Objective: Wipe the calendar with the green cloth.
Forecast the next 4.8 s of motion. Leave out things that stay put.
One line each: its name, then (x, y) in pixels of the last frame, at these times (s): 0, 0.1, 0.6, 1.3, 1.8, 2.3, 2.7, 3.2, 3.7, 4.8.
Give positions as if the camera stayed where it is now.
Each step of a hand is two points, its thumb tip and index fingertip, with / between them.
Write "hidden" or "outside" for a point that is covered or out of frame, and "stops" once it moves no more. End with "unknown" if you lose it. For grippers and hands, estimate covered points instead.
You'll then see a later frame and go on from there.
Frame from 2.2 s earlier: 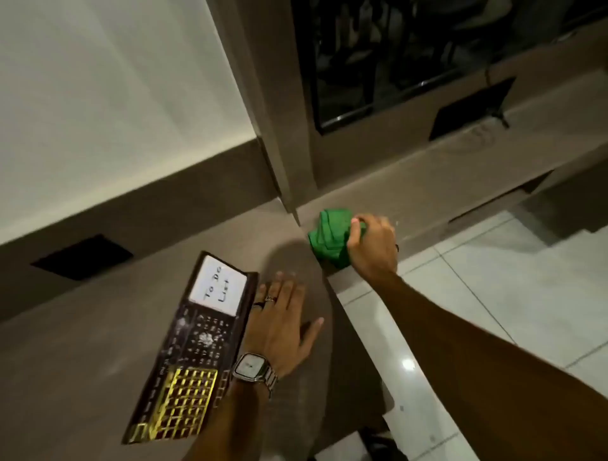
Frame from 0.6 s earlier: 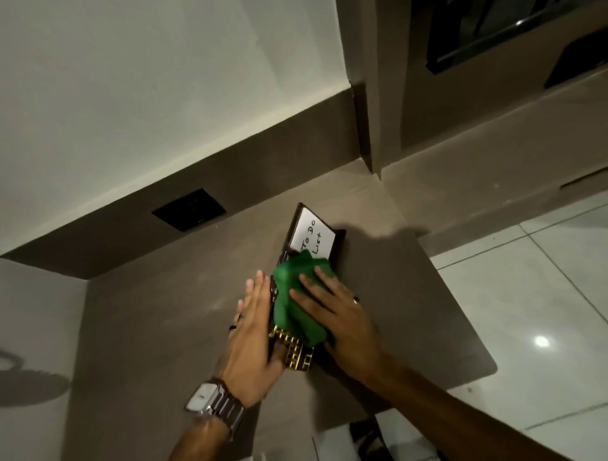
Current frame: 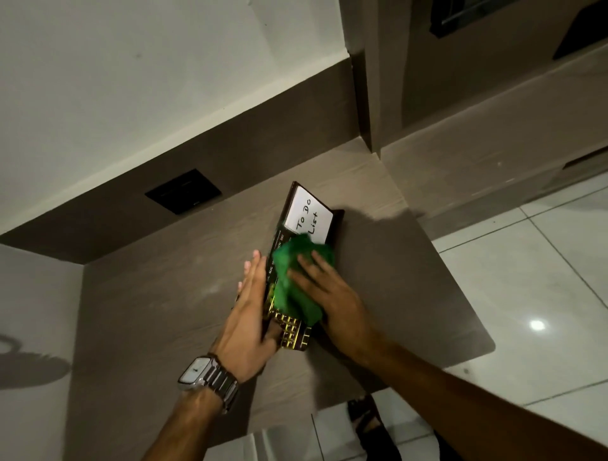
green cloth: (300, 278) (292, 286) (319, 252) (321, 308) (323, 302) (321, 338) (339, 237) (335, 271) (341, 254) (313, 184)
left hand: (273, 326)/(261, 252) (276, 327)/(265, 254) (275, 325)/(264, 252) (271, 323)/(261, 252) (273, 324)/(262, 251) (277, 324)/(264, 251) (279, 322)/(264, 249) (273, 323)/(261, 251) (275, 323)/(263, 250) (277, 319)/(272, 268)
right hand: (313, 295)/(292, 266) (301, 305)/(280, 280) (327, 274)/(310, 241) (324, 355)/(305, 313) (322, 343)/(305, 307) (320, 391)/(300, 350) (334, 272)/(327, 241) (333, 317)/(315, 269) (339, 287)/(322, 245) (331, 207)/(316, 170)

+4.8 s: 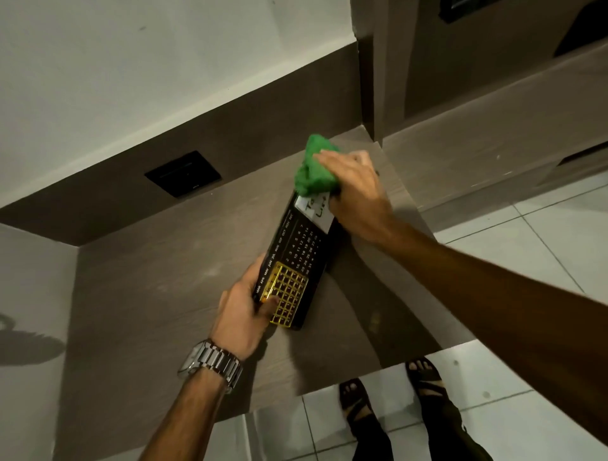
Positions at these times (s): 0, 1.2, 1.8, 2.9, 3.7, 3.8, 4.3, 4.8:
green cloth: (316, 166) (282, 220) (315, 185) (315, 300) (372, 185) (369, 190) (344, 198) (316, 274)
brown and gold desk calendar with to-do list note: (300, 247) (295, 269) (298, 250) stops
left hand: (277, 299)/(273, 248) (272, 292)/(250, 250) (275, 303)/(269, 253) (280, 300)/(275, 246) (281, 302)/(272, 247) stops
right hand: (334, 190)/(320, 152) (281, 244)/(268, 222) (333, 222)/(315, 176) (323, 342)/(304, 315) (374, 188)/(365, 180) (364, 197)/(358, 192) (359, 232)/(355, 190) (333, 294)/(303, 274)

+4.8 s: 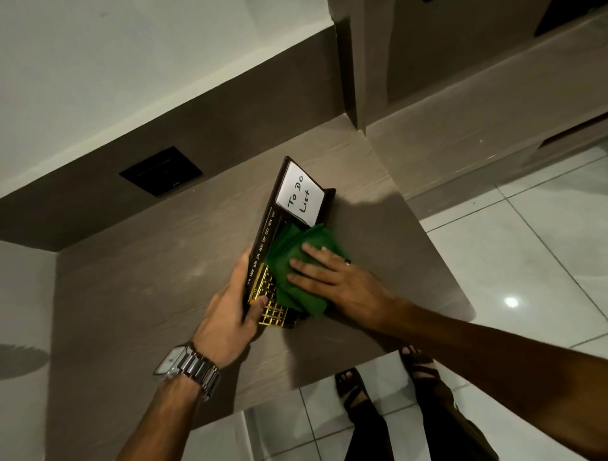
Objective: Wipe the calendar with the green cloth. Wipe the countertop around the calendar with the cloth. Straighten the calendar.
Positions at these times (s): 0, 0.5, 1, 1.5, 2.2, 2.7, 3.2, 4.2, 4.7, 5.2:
green cloth: (304, 268) (291, 270) (289, 260) (316, 256) (327, 241) (340, 284) (428, 138) (407, 157) stops
brown and gold desk calendar with to-do list note: (286, 243) (287, 240) (289, 240) (287, 241) (286, 243) (289, 245) (282, 251) (284, 240) (267, 251) (236, 233)
left hand: (268, 299)/(254, 244) (267, 301)/(258, 246) (269, 300)/(258, 246) (269, 300)/(262, 246) (270, 300)/(259, 243) (280, 286)/(241, 226) (402, 255)/(381, 220) (331, 226)/(320, 191) (188, 278)/(189, 278) (148, 241)/(146, 241)
right hand: (322, 288)/(290, 269) (311, 286)/(276, 273) (309, 272)/(273, 259) (334, 272)/(300, 263) (336, 275)/(315, 249) (360, 296)/(330, 263) (439, 145)/(435, 124) (310, 163)/(290, 137) (305, 170)/(300, 174) (288, 168)/(284, 175)

